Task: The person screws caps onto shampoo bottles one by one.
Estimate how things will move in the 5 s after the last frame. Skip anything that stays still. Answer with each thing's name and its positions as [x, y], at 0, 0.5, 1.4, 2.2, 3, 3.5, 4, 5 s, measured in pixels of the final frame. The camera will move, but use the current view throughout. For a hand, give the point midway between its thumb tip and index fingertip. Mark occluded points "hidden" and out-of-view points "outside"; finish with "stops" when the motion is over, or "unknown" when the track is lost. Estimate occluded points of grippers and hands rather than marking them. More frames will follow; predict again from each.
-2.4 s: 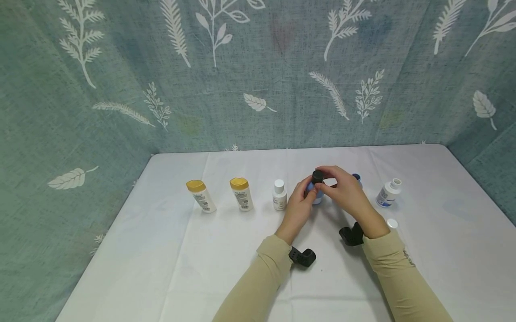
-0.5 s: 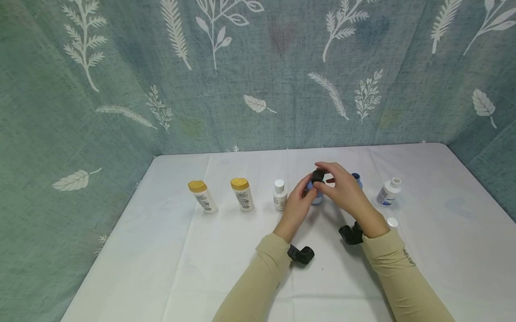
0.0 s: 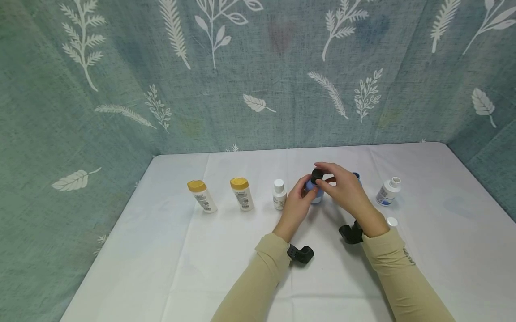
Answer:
left hand: [305, 179] [305, 180] [305, 180] [305, 180] [305, 181] [305, 180] [305, 181] [303, 164]
right hand: [306, 173] [304, 175] [304, 174] [305, 175] [305, 175] [305, 176] [304, 175] [316, 158]

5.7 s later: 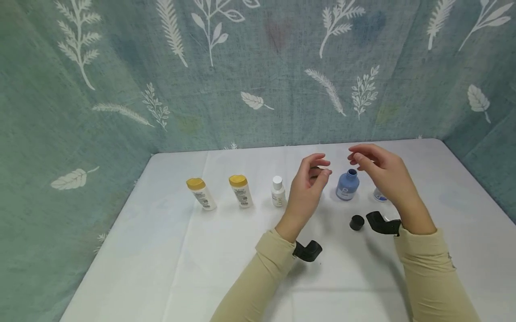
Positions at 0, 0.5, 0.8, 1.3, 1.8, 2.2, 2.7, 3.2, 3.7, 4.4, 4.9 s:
black bottle cap: [356, 223] [356, 223] [356, 223] [356, 223] [351, 224] [351, 221] [351, 219] [356, 216] [365, 205] [375, 185] [370, 180]
left hand: [318, 163] [334, 162] [341, 167] [340, 173] [337, 182] [342, 180] stops
right hand: [342, 154] [355, 175] [352, 184] [344, 201] [338, 219] [339, 220] [339, 218] [343, 215] [352, 205] [362, 183] [356, 177]

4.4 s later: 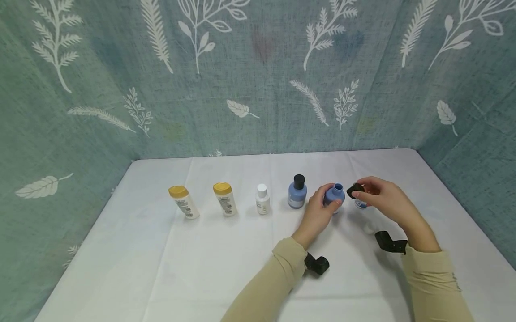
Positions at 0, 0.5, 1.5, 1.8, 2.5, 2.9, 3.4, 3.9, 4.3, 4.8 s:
black bottle cap: [356, 191] [351, 186] [350, 180] [351, 180] [354, 179] [352, 180] [352, 180] [350, 181] stops
right hand: [344, 189] [338, 184] [338, 178] [339, 177] [344, 178] [343, 179] [343, 178] [339, 178] stops

